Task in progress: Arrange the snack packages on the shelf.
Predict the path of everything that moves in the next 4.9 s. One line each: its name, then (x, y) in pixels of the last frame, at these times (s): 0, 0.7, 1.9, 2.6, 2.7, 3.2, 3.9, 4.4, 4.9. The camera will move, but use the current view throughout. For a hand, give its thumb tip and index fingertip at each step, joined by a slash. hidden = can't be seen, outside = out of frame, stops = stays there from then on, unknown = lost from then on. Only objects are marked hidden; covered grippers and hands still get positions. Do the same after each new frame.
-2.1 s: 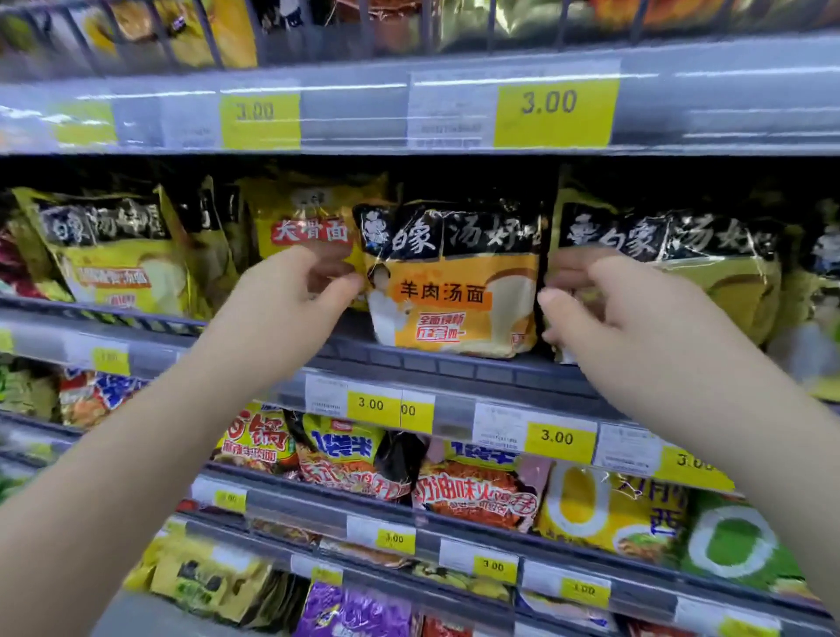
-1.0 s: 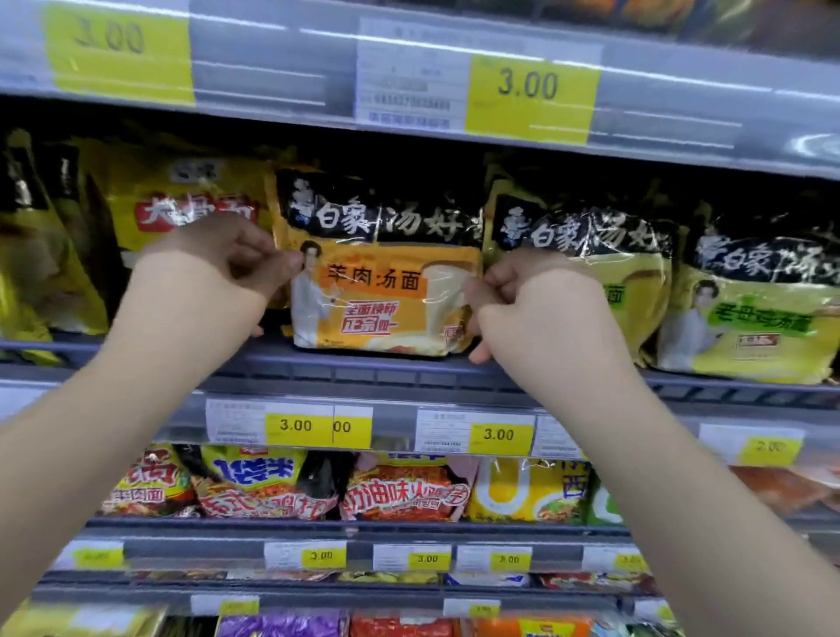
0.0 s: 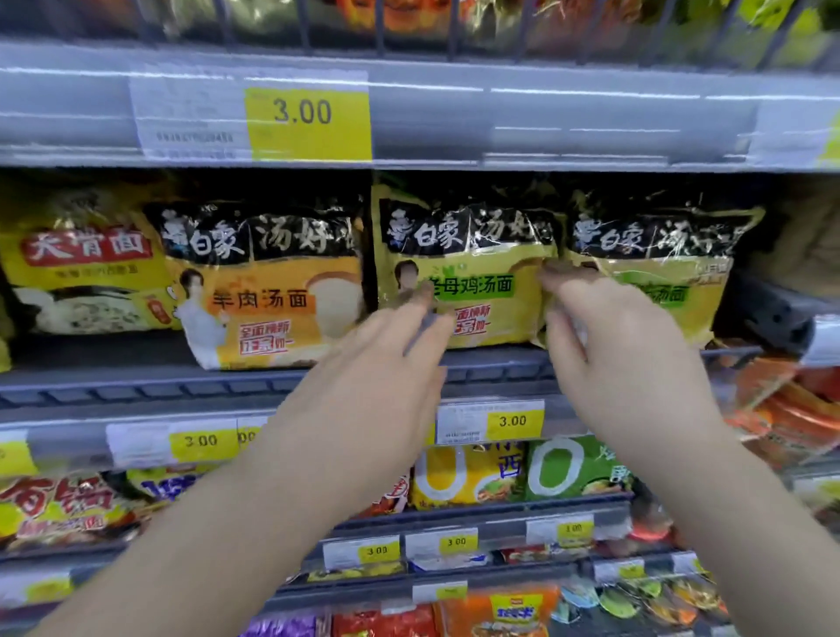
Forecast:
left hand: (422, 383)/(429, 323) (95, 471)/(112, 333) outside outside outside unknown
right hand: (555, 311)/(542, 290) (336, 356)/(332, 321) outside outside outside unknown

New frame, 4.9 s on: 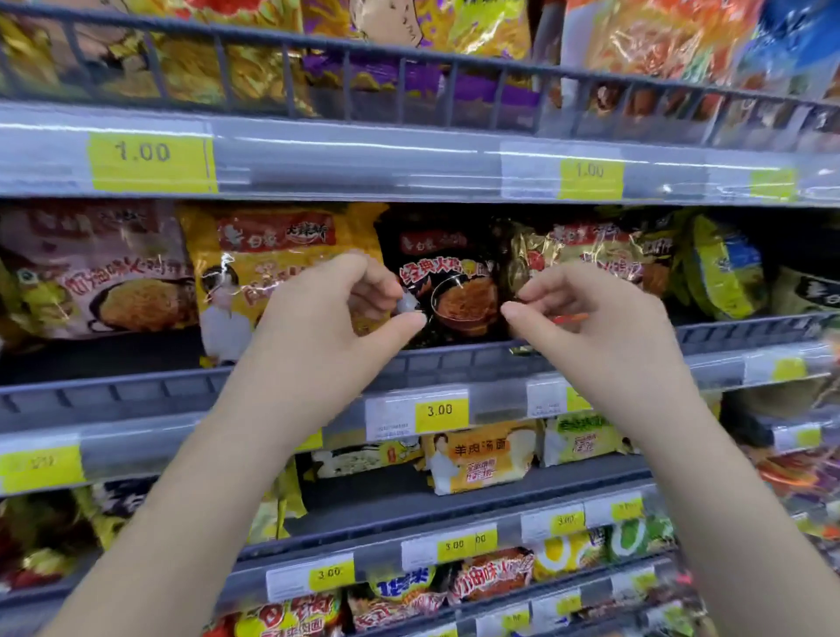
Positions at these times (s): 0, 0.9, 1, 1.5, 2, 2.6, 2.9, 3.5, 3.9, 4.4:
gold spicy noodle packet: (591, 263) (542, 283) (539, 284) (540, 311) stops
orange Dayuzhu noodle packet: (656, 53) (656, 53) (656, 53) (656, 53) (656, 53) (647, 35) (640, 36) (616, 29) stops
blue Dayuzhu noodle packet: (791, 59) (791, 59) (791, 59) (791, 59) (791, 59) (791, 59) (791, 59) (791, 59) (762, 61) (839, 51)
left hand: (423, 319)/(401, 302) (561, 327)/(514, 296) (557, 325)/(512, 292) (693, 298)/(629, 285) (625, 33)/(614, 5) (603, 19)/outside (601, 13)/outside (834, 70)/(818, 69) outside outside/(805, 93)
right hand: (508, 307)/(521, 306) (622, 311)/(649, 301) (622, 311)/(645, 298) (748, 283)/(734, 271) outside (738, 37)/(753, 70) (729, 44)/(748, 76) outside (801, 85)/(826, 94) outside

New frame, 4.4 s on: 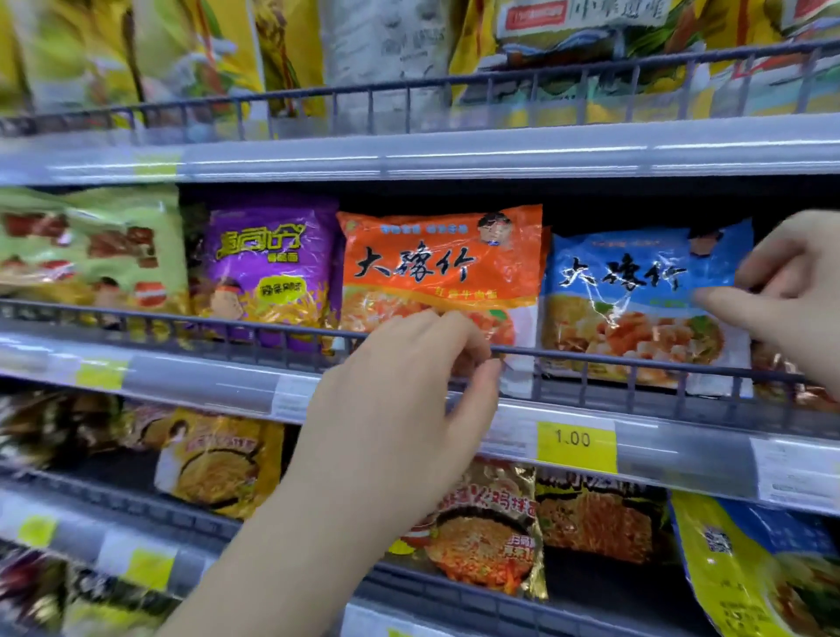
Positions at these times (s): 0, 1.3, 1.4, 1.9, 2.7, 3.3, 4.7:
light green Crispy Commander packet: (125, 263) (139, 265) (146, 266) (157, 271) (149, 266) stops
left hand: (497, 361)/(491, 365) (69, 279)/(95, 263) (77, 279)/(103, 260) (85, 286)/(110, 269) (80, 276)/(100, 231) outside outside
right hand: (688, 313)/(746, 306) (157, 266)/(161, 295) (165, 266)/(169, 297) (168, 265)/(176, 304) (127, 264)/(158, 225) outside outside/(14, 276)

